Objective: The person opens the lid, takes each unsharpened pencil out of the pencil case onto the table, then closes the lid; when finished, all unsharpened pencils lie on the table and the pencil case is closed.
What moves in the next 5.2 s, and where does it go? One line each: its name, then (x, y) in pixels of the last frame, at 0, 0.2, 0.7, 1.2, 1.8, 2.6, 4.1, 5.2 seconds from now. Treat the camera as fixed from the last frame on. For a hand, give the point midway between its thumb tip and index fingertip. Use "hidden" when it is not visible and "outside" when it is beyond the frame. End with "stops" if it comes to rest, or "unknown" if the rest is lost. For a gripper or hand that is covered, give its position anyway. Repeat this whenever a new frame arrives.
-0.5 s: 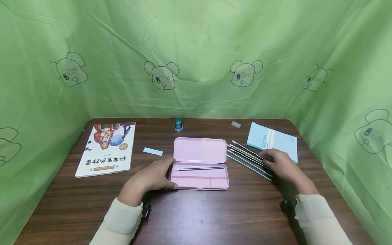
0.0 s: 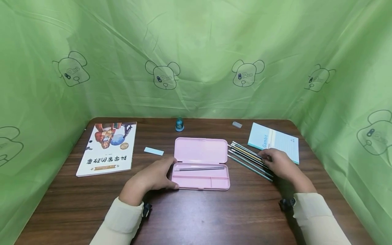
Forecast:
dark unsharpened pencil: (202, 169) (202, 169) (202, 169) (200, 170) (200, 173) (241, 155) (249, 160) hidden
right hand: (260, 160) (260, 160) (239, 158) (204, 170) (204, 174) (247, 158) (257, 165) (220, 142)

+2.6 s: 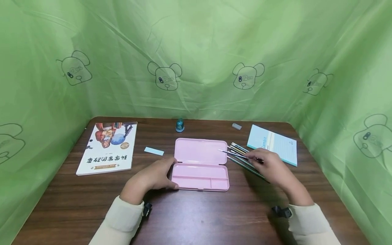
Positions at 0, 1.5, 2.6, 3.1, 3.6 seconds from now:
pink pencil case with hinged lid: (201, 164) (201, 164) (200, 164) (199, 175) (201, 177)
dark unsharpened pencil: (241, 156) (248, 161) hidden (252, 163) (252, 163)
left hand: (177, 178) (176, 179) (175, 178) (173, 175) (194, 166)
right hand: (247, 159) (256, 166) (220, 143) (221, 171) (209, 168)

